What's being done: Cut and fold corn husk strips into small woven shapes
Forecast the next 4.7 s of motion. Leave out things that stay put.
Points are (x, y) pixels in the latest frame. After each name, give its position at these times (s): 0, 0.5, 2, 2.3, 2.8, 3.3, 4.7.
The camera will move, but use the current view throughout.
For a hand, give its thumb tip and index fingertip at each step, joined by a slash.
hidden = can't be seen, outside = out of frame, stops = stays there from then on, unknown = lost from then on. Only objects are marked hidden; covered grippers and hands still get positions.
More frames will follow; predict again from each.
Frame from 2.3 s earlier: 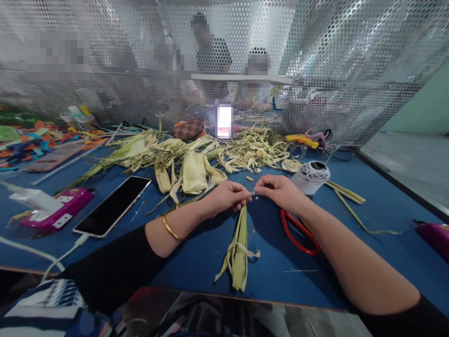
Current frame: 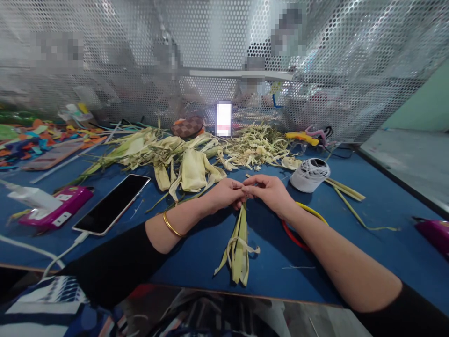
bundle of corn husk strips: (240, 243) (240, 244) (240, 242) (239, 243) (239, 241) (240, 241) (217, 225)
left hand: (251, 192)/(250, 200) (248, 194)/(249, 200) (246, 193)/(249, 198) (244, 193)/(244, 199) (246, 193)/(245, 200) (248, 190)/(247, 197) (238, 189)/(243, 191)
right hand: (243, 187)/(242, 188) (248, 189)/(249, 189) (249, 186)/(253, 190) (245, 192)/(247, 190) (248, 188)/(252, 191) (247, 186)/(250, 189) (251, 193)/(240, 185)

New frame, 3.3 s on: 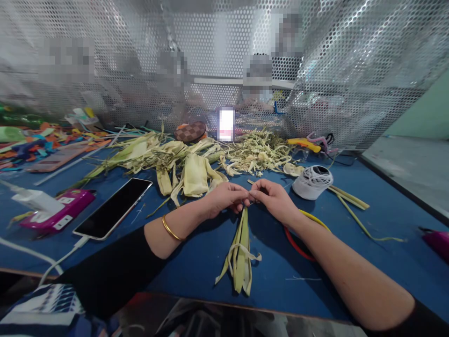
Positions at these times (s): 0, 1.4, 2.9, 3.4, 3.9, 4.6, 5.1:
bundle of corn husk strips: (242, 249) (218, 232) (239, 235) (240, 235) (240, 238) (239, 241) (239, 242)
left hand: (251, 196)/(249, 204) (241, 195)/(246, 197) (238, 188)/(236, 194) (245, 183)/(242, 188) (246, 189)/(242, 195) (249, 194)/(245, 201) (250, 195)/(248, 206)
right hand: (249, 192)/(253, 196) (253, 200)/(243, 191) (251, 192)/(253, 197) (251, 192)/(252, 197) (254, 199)/(254, 205) (252, 191)/(255, 198) (252, 191)/(255, 200)

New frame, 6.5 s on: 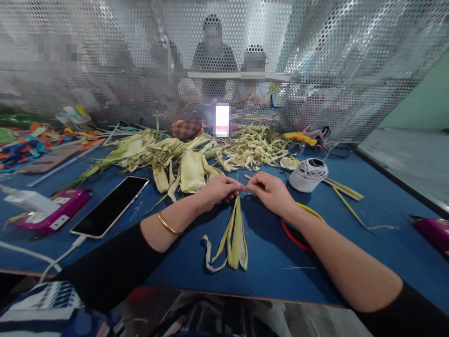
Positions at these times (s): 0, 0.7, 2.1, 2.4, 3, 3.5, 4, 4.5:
bundle of corn husk strips: (236, 232) (235, 231) (227, 227) (223, 223) (222, 221) (226, 223) stops
left hand: (244, 188)/(243, 195) (243, 187)/(244, 192) (246, 192)/(246, 190) (245, 191)/(244, 189) stops
right hand: (249, 186)/(251, 192) (247, 190)/(250, 196) (252, 193)/(240, 179) (252, 193)/(241, 180) (250, 190)/(242, 180) (246, 188)/(240, 184) (245, 187)/(244, 190) (247, 185)/(248, 187)

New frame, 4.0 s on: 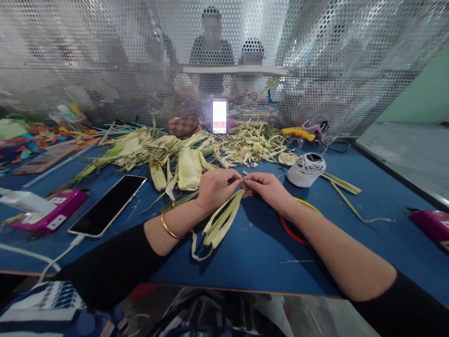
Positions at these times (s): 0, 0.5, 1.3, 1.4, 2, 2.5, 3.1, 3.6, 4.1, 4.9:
bundle of corn husk strips: (224, 218) (225, 217) (224, 215) (228, 219) (229, 219) (227, 210) (215, 199) (206, 196) (207, 180) (207, 177)
red and yellow scissors: (293, 219) (293, 219) (293, 219) (293, 219) (293, 219) (293, 219) (293, 219) (293, 219) (284, 206) (254, 222)
left hand: (240, 180)/(241, 183) (241, 180)/(241, 182) (235, 172)/(232, 177) (237, 173)/(233, 179) (238, 175)/(235, 181) (255, 185)/(252, 186) (242, 177)/(238, 180) (238, 168)/(227, 174) (231, 164)/(229, 169) (221, 159)/(221, 166)
right hand: (243, 184)/(242, 186) (245, 181)/(246, 183) (246, 178)/(249, 183) (245, 179)/(248, 185) (242, 184)/(240, 181) (247, 174)/(247, 177) (246, 172)/(245, 176) (255, 195)/(251, 189) (295, 218)/(288, 195) (267, 187)/(230, 208)

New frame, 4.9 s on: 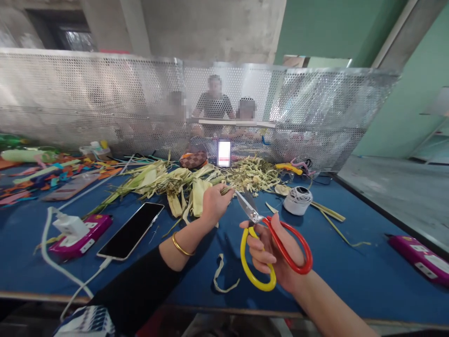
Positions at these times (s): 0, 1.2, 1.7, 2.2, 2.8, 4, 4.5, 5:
bundle of corn husk strips: (220, 204) (222, 205) (224, 225) (237, 224) (263, 180) (256, 194) (256, 193) (231, 215)
left hand: (232, 189)/(231, 195) (237, 192)/(234, 197) (245, 196)/(233, 203) (235, 198)/(240, 197) (246, 197)/(252, 200) (246, 205)/(255, 211) (244, 201)/(252, 205) (240, 201)/(243, 203)
right hand: (271, 212)/(245, 228) (256, 209)/(250, 223) (243, 204)/(245, 211) (261, 190)/(256, 180) (255, 189)/(255, 191) (251, 198)/(257, 203) (248, 199)/(249, 200) (239, 217)/(236, 213)

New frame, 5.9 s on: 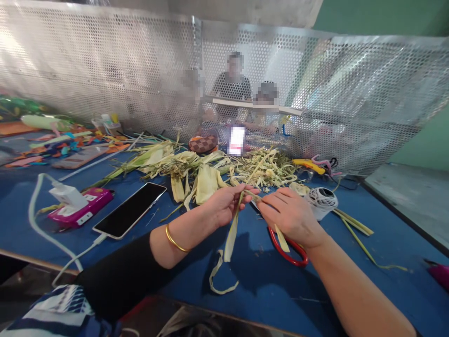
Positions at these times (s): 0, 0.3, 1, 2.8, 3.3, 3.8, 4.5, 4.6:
bundle of corn husk strips: (241, 201) (243, 202) (256, 217) (253, 222) (241, 206) (233, 196) (234, 195) (236, 200)
curled pale husk strip: (213, 286) (213, 286) (213, 286) (213, 286) (213, 286) (225, 259) hidden hidden
left hand: (245, 186)/(254, 189) (245, 186)/(252, 186) (255, 197)/(261, 197) (260, 208)/(267, 218) (242, 193)/(252, 188) (232, 180)/(239, 176) (234, 181)/(241, 178) (238, 184)/(245, 182)
right hand: (260, 207)/(256, 210) (261, 207)/(256, 209) (256, 211)/(249, 212) (271, 200)/(270, 203) (251, 221)/(244, 216) (232, 261)/(234, 251) (271, 196)/(267, 186) (255, 211)/(244, 204)

